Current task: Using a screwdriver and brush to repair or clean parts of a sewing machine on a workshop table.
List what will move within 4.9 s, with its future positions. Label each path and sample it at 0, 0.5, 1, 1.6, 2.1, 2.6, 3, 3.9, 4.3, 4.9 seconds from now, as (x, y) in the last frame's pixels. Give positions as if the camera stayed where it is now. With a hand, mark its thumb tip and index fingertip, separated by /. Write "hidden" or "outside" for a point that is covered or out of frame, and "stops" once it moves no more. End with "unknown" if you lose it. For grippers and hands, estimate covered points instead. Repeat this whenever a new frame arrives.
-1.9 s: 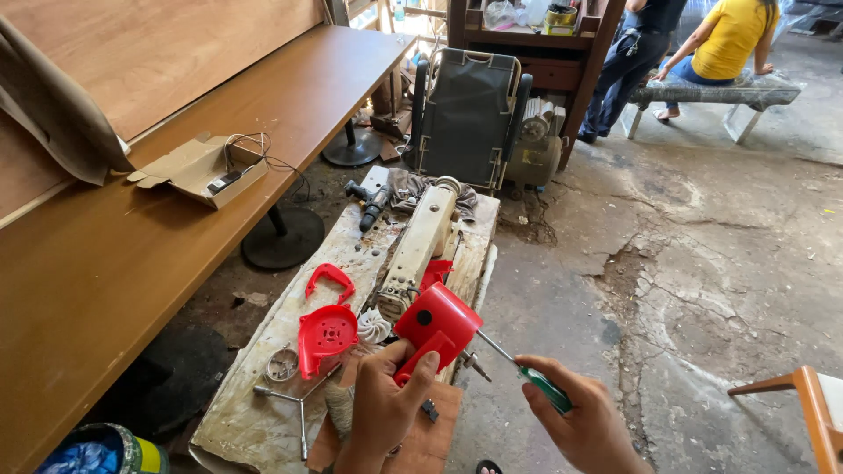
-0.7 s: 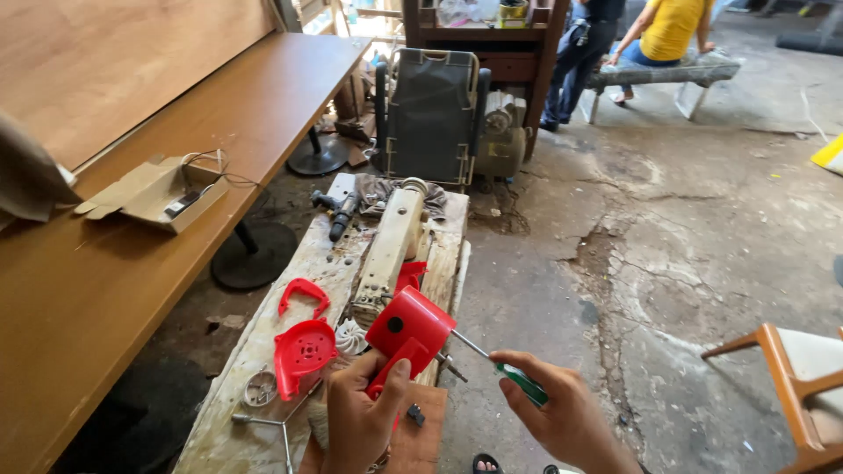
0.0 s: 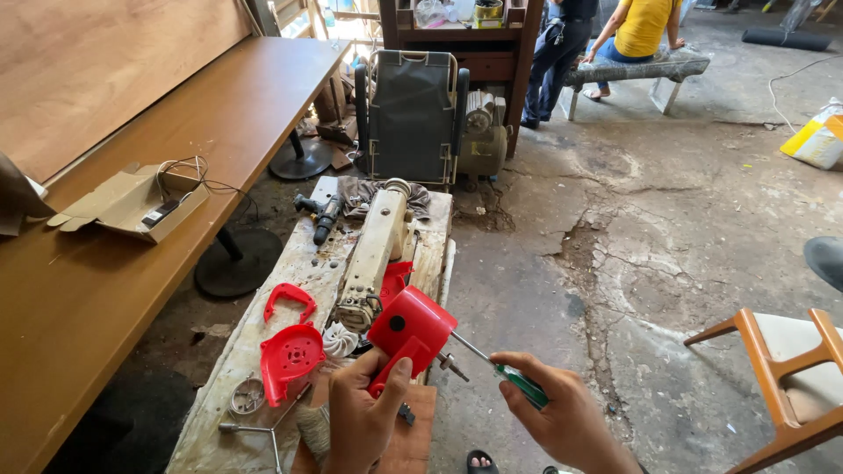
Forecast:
red plastic motor housing: (411, 332) (414, 333) (413, 332) (409, 331) (404, 331) (401, 331) (402, 330) (404, 330) (404, 331) (372, 323)
left hand: (405, 360)/(406, 372) (408, 361)/(402, 383) (406, 361)/(400, 382) (403, 360)/(393, 388) (398, 359)/(387, 388) (395, 359)/(383, 389) (396, 359)/(387, 391) (397, 359)/(389, 389) (397, 359)/(387, 389) (358, 348)/(359, 378)

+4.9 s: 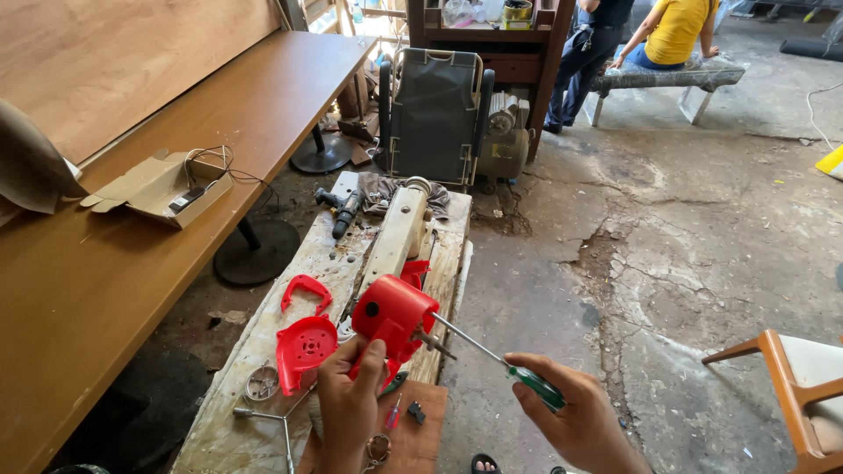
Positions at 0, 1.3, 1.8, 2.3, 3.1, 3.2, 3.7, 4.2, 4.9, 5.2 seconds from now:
red plastic motor housing: (393, 319) (397, 318) (401, 321) (419, 329) (402, 321) (410, 324) (415, 323) (430, 327) (446, 323) (446, 324)
green-handled screwdriver: (508, 366) (511, 360) (511, 359) (513, 364) (514, 362) (512, 363) (514, 368) (521, 367) (531, 373) (532, 374)
left hand: (377, 342)/(377, 372) (383, 346)/(382, 374) (396, 353)/(390, 372) (411, 363)/(409, 374) (393, 355)/(392, 377) (403, 360)/(404, 378) (405, 356)/(403, 376) (420, 362)/(419, 374) (435, 356)/(430, 370) (437, 356)/(432, 367)
right hand: (517, 390)/(511, 360) (520, 379)/(514, 355) (521, 378)/(515, 353) (514, 379)/(511, 352) (523, 382)/(517, 356) (518, 380)/(513, 353) (519, 387)/(512, 360) (522, 385)/(516, 356) (532, 391)/(524, 361) (534, 391)/(528, 365)

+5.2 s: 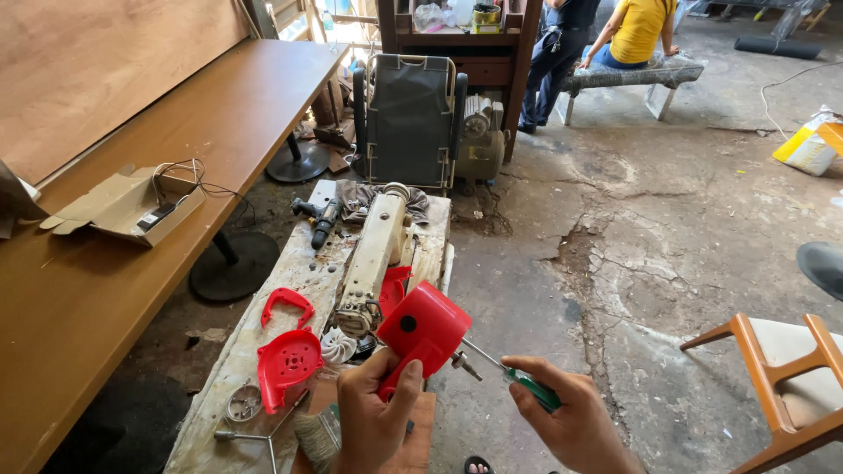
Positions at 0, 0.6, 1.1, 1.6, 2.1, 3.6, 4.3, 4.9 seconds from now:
red plastic motor housing: (423, 329) (398, 326) (413, 337) (382, 326) (350, 321) (342, 348) (332, 343) (328, 343)
green-handled screwdriver: (511, 373) (503, 382) (493, 381) (490, 379) (492, 369) (440, 368) (451, 367) (456, 370)
left hand: (415, 363)/(411, 374) (385, 352)/(388, 375) (401, 363)/(401, 382) (364, 352)/(368, 382) (317, 340)/(329, 376) (332, 375)/(332, 400) (317, 366)/(321, 398) (317, 365)/(321, 397)
right hand: (514, 390)/(507, 364) (509, 402)/(503, 371) (501, 398)/(490, 364) (503, 399)/(493, 367) (503, 386)/(500, 361) (448, 387)/(441, 363) (462, 386)/(456, 361) (467, 390)/(462, 363)

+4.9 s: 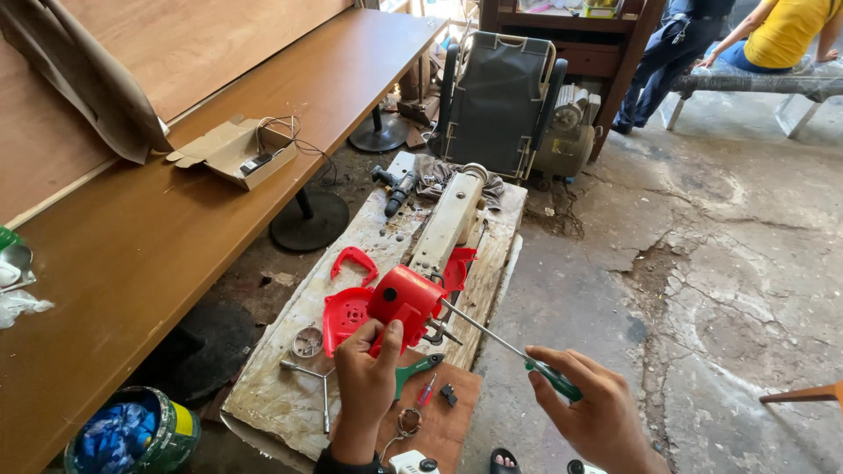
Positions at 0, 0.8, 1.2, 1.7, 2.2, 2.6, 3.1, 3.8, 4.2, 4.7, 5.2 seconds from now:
red plastic motor housing: (406, 305) (414, 305) (416, 305) (418, 305) (419, 306) (418, 306) (422, 308) (439, 314) stops
left hand: (394, 322)/(391, 352) (401, 324)/(398, 353) (403, 325)/(404, 348) (405, 326)/(406, 351) (405, 326)/(405, 351) (406, 326)/(408, 351) (409, 328)/(412, 349) (428, 337)/(427, 358) (426, 336)/(425, 358) (426, 337)/(425, 359) (427, 339)/(422, 366)

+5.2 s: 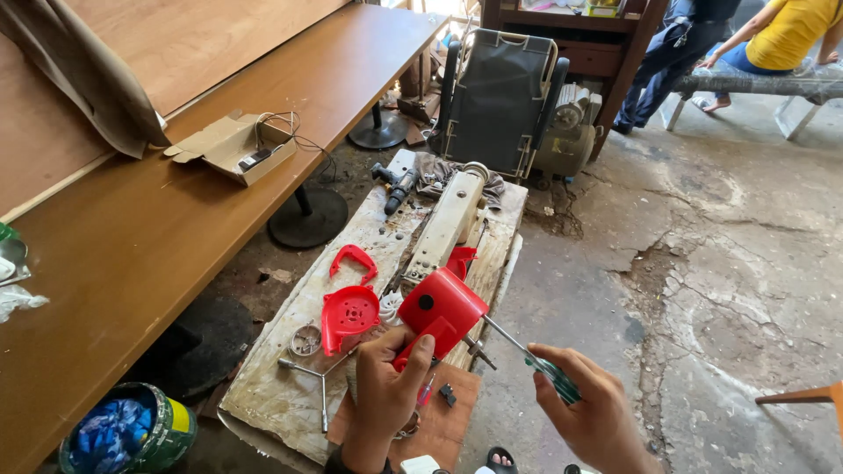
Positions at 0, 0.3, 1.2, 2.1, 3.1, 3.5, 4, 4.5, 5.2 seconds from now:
red plastic motor housing: (441, 311) (442, 310) (446, 314) (449, 316) (421, 299) (434, 303) stops
green-handled screwdriver: (532, 357) (525, 366) (531, 366) (535, 364) (537, 350) (528, 341) (522, 331) (527, 330) (524, 341)
left hand: (428, 338)/(422, 365) (428, 337)/(421, 365) (431, 340)/(427, 364) (434, 343)/(433, 363) (392, 313)/(396, 347) (405, 313)/(401, 349) (401, 310)/(400, 346) stops

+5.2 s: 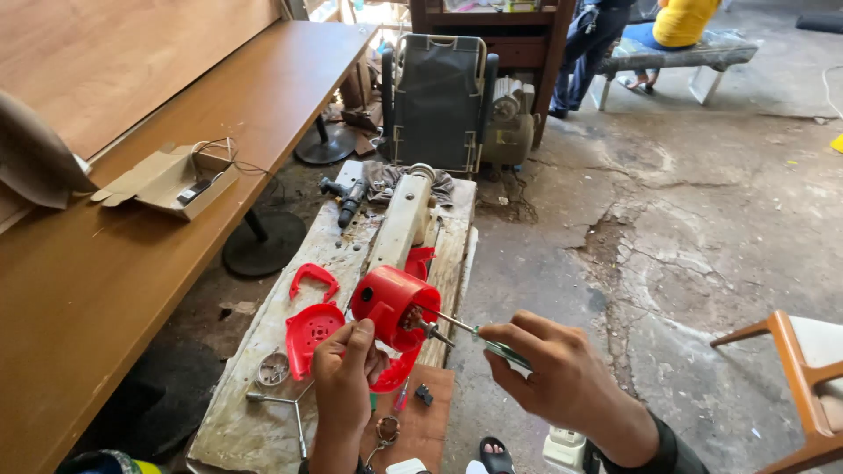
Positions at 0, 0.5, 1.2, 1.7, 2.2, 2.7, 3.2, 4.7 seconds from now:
red plastic motor housing: (394, 309) (397, 305) (389, 305) (389, 306) (419, 306) (405, 308) (387, 308) (412, 301)
green-handled screwdriver: (477, 332) (514, 349) (515, 358) (527, 357) (514, 338) (508, 339) (524, 346) (506, 320)
left hand: (363, 322)/(368, 355) (370, 322)/(373, 357) (365, 324)/(368, 355) (362, 324)/(365, 358) (395, 329)/(397, 360) (378, 329)/(378, 360) (336, 326)/(347, 355) (370, 312)/(374, 347)
right hand: (489, 357)/(484, 337) (531, 374)/(525, 351) (535, 379)/(529, 356) (546, 373)/(538, 353) (525, 365)/(525, 341) (521, 366)/(521, 342) (542, 377)/(542, 346) (517, 348)/(519, 323)

